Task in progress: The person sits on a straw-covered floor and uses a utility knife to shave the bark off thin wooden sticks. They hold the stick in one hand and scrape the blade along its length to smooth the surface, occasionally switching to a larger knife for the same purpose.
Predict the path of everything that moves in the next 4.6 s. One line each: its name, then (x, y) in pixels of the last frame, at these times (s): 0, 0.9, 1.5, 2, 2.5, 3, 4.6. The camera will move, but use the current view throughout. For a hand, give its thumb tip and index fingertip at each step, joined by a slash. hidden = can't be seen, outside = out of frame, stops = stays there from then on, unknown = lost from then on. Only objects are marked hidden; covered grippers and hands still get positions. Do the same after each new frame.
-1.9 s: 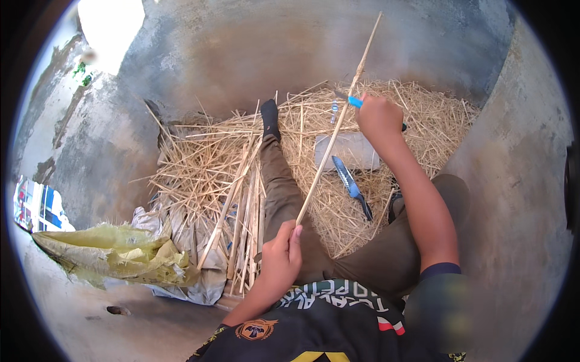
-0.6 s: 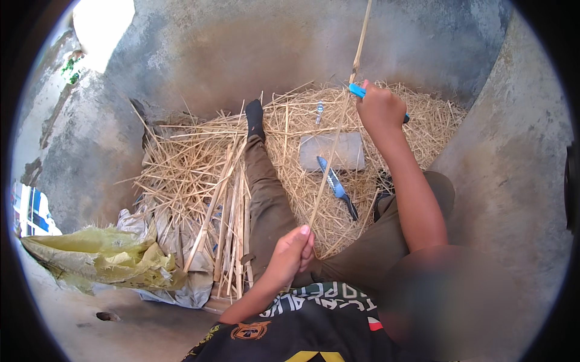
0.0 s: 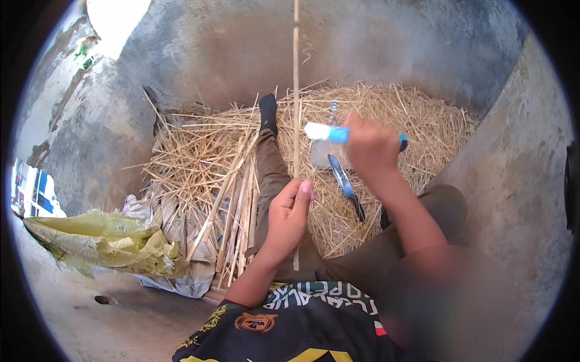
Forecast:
thin wooden stick: (296, 118) (342, 97) (334, 106) (353, 127) (324, 100) (297, 106) (278, 152)
blue utility knife: (344, 135) (346, 140) (341, 118) (372, 97) (325, 152) (328, 144) (315, 182)
left hand: (308, 184)/(313, 198) (304, 201)/(311, 215) (307, 212)/(303, 223) (312, 228)/(307, 237) (303, 201)/(300, 213) (288, 202)/(282, 191) (277, 178)/(297, 180)
right hand: (353, 123)/(358, 129) (342, 123)/(352, 136) (343, 107)/(350, 128) (374, 96)/(376, 109) (323, 133)/(335, 149) (329, 124)/(339, 140) (311, 156)/(328, 167)

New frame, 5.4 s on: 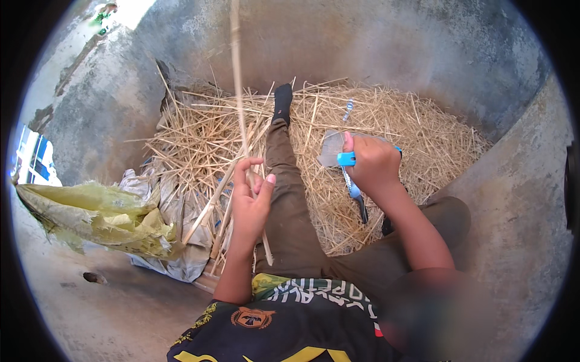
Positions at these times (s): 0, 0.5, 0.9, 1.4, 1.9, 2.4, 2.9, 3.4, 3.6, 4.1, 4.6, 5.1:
thin wooden stick: (243, 127) (345, 104) (352, 109) (335, 106) (361, 109) (369, 125) (381, 109) (340, 127) (316, 132) (363, 122) (344, 121) (346, 120)
blue utility knife: (350, 158) (351, 151) (351, 152) (343, 158) (364, 130) (382, 107) (395, 119) (354, 172) (351, 171) (361, 159) (344, 166) (349, 157)
left hand: (270, 174)/(264, 163) (324, 201)/(329, 188) (329, 210)/(332, 195) (318, 209)/(323, 198) (331, 217)/(335, 205) (328, 225)/(328, 214) (332, 193)/(329, 186) (321, 190)/(322, 194) (313, 193)/(318, 198) (326, 201)/(325, 220) (323, 195)/(325, 217) (323, 194)/(326, 217)
right hand: (346, 139)/(357, 152) (353, 128)/(359, 142) (357, 129)/(362, 146) (344, 139)/(350, 153) (365, 122)/(371, 140) (380, 110)/(382, 124) (380, 108)/(372, 112) (343, 159)/(362, 162) (342, 152)/(361, 158) (350, 153)/(360, 153) (344, 148)/(349, 161) (352, 135)/(357, 148)

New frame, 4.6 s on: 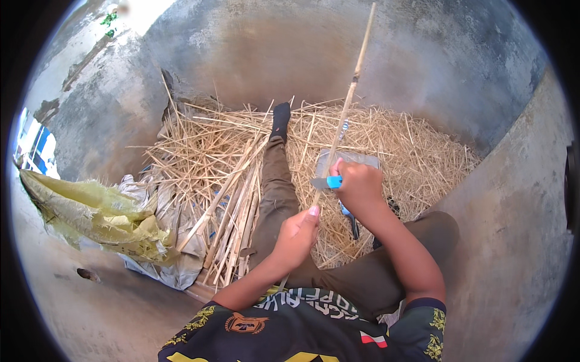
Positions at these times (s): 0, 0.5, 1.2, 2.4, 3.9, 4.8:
thin wooden stick: (337, 140) (339, 139) (367, 158) (336, 145) (368, 139) (367, 145)
blue utility knife: (336, 182) (341, 174) (392, 125) (341, 175) (408, 133) (383, 125)
left hand: (315, 207)/(317, 228) (316, 207)/(317, 229) (335, 221)/(332, 240) (310, 203)/(306, 227) (326, 216)/(326, 228) (328, 223)/(331, 234)
right hand: (336, 165)/(342, 178) (344, 153)/(349, 166) (387, 128)/(388, 133) (339, 158)/(347, 172) (388, 127)/(392, 138) (383, 122)/(381, 137)

